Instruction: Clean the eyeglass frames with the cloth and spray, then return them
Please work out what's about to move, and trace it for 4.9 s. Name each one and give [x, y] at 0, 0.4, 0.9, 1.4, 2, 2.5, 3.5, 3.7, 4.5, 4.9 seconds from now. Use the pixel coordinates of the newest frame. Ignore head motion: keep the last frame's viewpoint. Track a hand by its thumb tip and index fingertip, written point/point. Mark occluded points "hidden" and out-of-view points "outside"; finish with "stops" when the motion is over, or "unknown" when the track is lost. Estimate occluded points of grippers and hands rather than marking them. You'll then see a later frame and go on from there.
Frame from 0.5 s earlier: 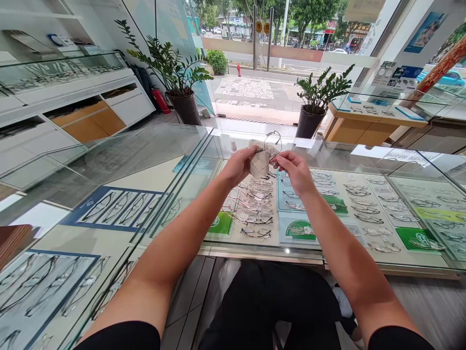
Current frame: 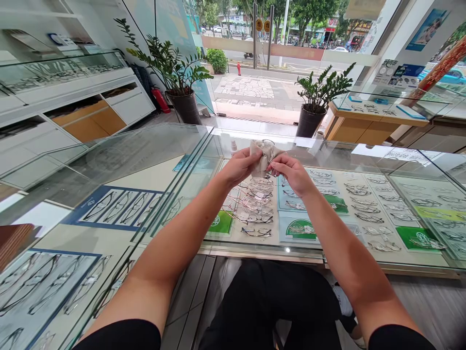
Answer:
beige cleaning cloth: [260, 158] [260, 161] [259, 159] [261, 159] [259, 158] [252, 167] [253, 170] [254, 173] [252, 161] [252, 162]
thin metal eyeglass frames: [269, 156] [268, 158] [270, 158] [272, 159] [275, 149] [278, 150] [276, 150] [273, 151] [269, 158] [269, 158]
left hand: [264, 149]/[266, 156] [264, 147]/[265, 157] [265, 150]/[266, 155] [266, 149]/[264, 155] [256, 140]/[258, 145] [269, 163]/[262, 167] [267, 150]/[271, 158] [270, 153]/[275, 159] [261, 145]/[264, 143] [260, 143]/[264, 148]
right hand: [271, 163]/[271, 168] [268, 166]/[268, 168] [270, 163]/[270, 167] [271, 163]/[271, 167] [286, 153]/[285, 160] [289, 150]/[287, 153] [285, 151]/[283, 153] [280, 154]/[279, 156] [274, 159]/[274, 164] [273, 160]/[273, 165]

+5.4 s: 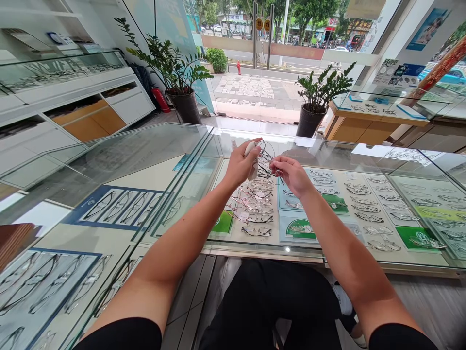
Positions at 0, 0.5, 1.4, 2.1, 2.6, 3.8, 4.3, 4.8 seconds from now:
beige cleaning cloth: [252, 161] [242, 176] [247, 171] [240, 173] [223, 162] hidden hidden hidden
thin metal eyeglass frames: [269, 158] [263, 158] [266, 155] [269, 155] [269, 154] [286, 152] [278, 149] [276, 152]
left hand: [261, 145]/[263, 142] [250, 149]/[246, 147] [259, 159]/[265, 155] [248, 143]/[249, 147] [217, 140]/[218, 143] [231, 140]/[229, 144] [278, 177]/[271, 166] [270, 168]/[267, 161]
right hand: [272, 161]/[272, 167] [272, 162]/[273, 168] [276, 158]/[274, 163] [275, 157]/[272, 162] [277, 157]/[275, 162] [289, 149]/[285, 153] [278, 153]/[275, 154] [286, 148]/[283, 152]

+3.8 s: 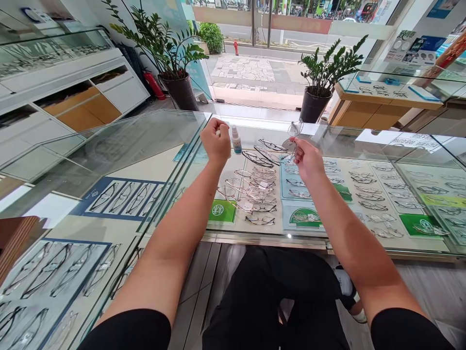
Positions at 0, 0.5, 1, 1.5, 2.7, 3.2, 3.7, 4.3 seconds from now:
thin metal eyeglass frames: [291, 139] [282, 136] [280, 139] [277, 143] [295, 144] [294, 146] [293, 144] [288, 148]
left hand: [232, 127]/[230, 131] [283, 166]/[275, 154] [274, 156]/[270, 150] [259, 158]/[263, 149] [218, 127]/[218, 131] [228, 143]/[224, 141] [231, 143]/[227, 142] [226, 137]/[226, 138]
right hand: [294, 136]/[290, 140] [282, 140]/[279, 142] [291, 135]/[288, 139] [292, 139]/[292, 141] [305, 148]/[305, 150] [304, 152]/[306, 156] [308, 152]/[309, 147] [303, 202]/[304, 191]

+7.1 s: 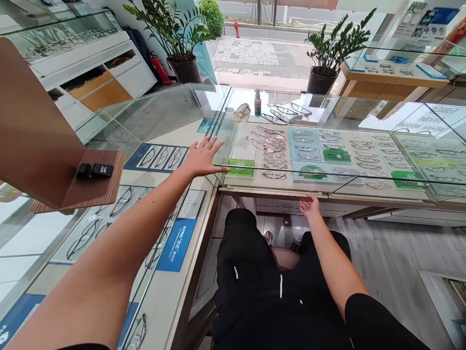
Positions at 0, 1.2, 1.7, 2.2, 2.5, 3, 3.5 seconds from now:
thin metal eyeglass frames: [299, 110] [299, 110] [299, 110] [289, 109] [285, 108] [293, 101] [262, 190]
glass-fronted display case drawer: [271, 193] [268, 203] stops
left hand: [230, 167]/[223, 141] [221, 139]/[200, 129] [220, 136]/[201, 128] [220, 137]/[200, 130] [219, 137]/[200, 130] [220, 137]/[201, 130] [223, 135]/[201, 127]
right hand: [307, 194]/[308, 199] [303, 130]/[307, 137] [298, 108]/[302, 109] unknown

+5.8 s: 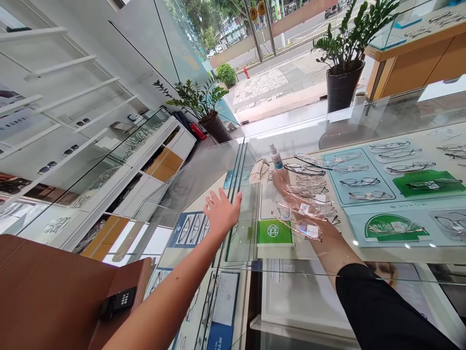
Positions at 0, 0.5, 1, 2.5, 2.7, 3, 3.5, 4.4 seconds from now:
black eyeglass frames: [307, 166] [307, 166] [307, 166] [301, 163] [302, 159] [303, 158] [300, 180] [273, 220]

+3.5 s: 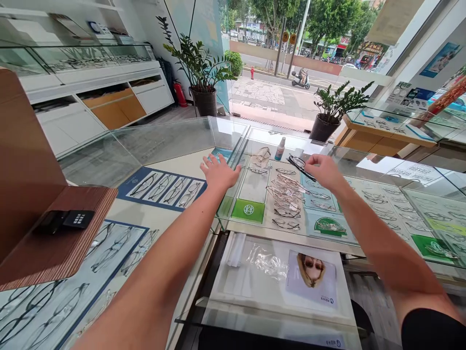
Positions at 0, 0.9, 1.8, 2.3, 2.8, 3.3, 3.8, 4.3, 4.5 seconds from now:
black eyeglass frames: [301, 166] [255, 199] [253, 179] [252, 184] [251, 188] [257, 189] stops
right hand: [305, 170]/[306, 172] [262, 201]/[260, 202] [257, 180]/[256, 181] [257, 186]/[257, 187] [255, 191]/[254, 191] [256, 267]/[258, 269] [285, 188]/[290, 188] [289, 184]/[292, 188] [294, 183]/[298, 188]

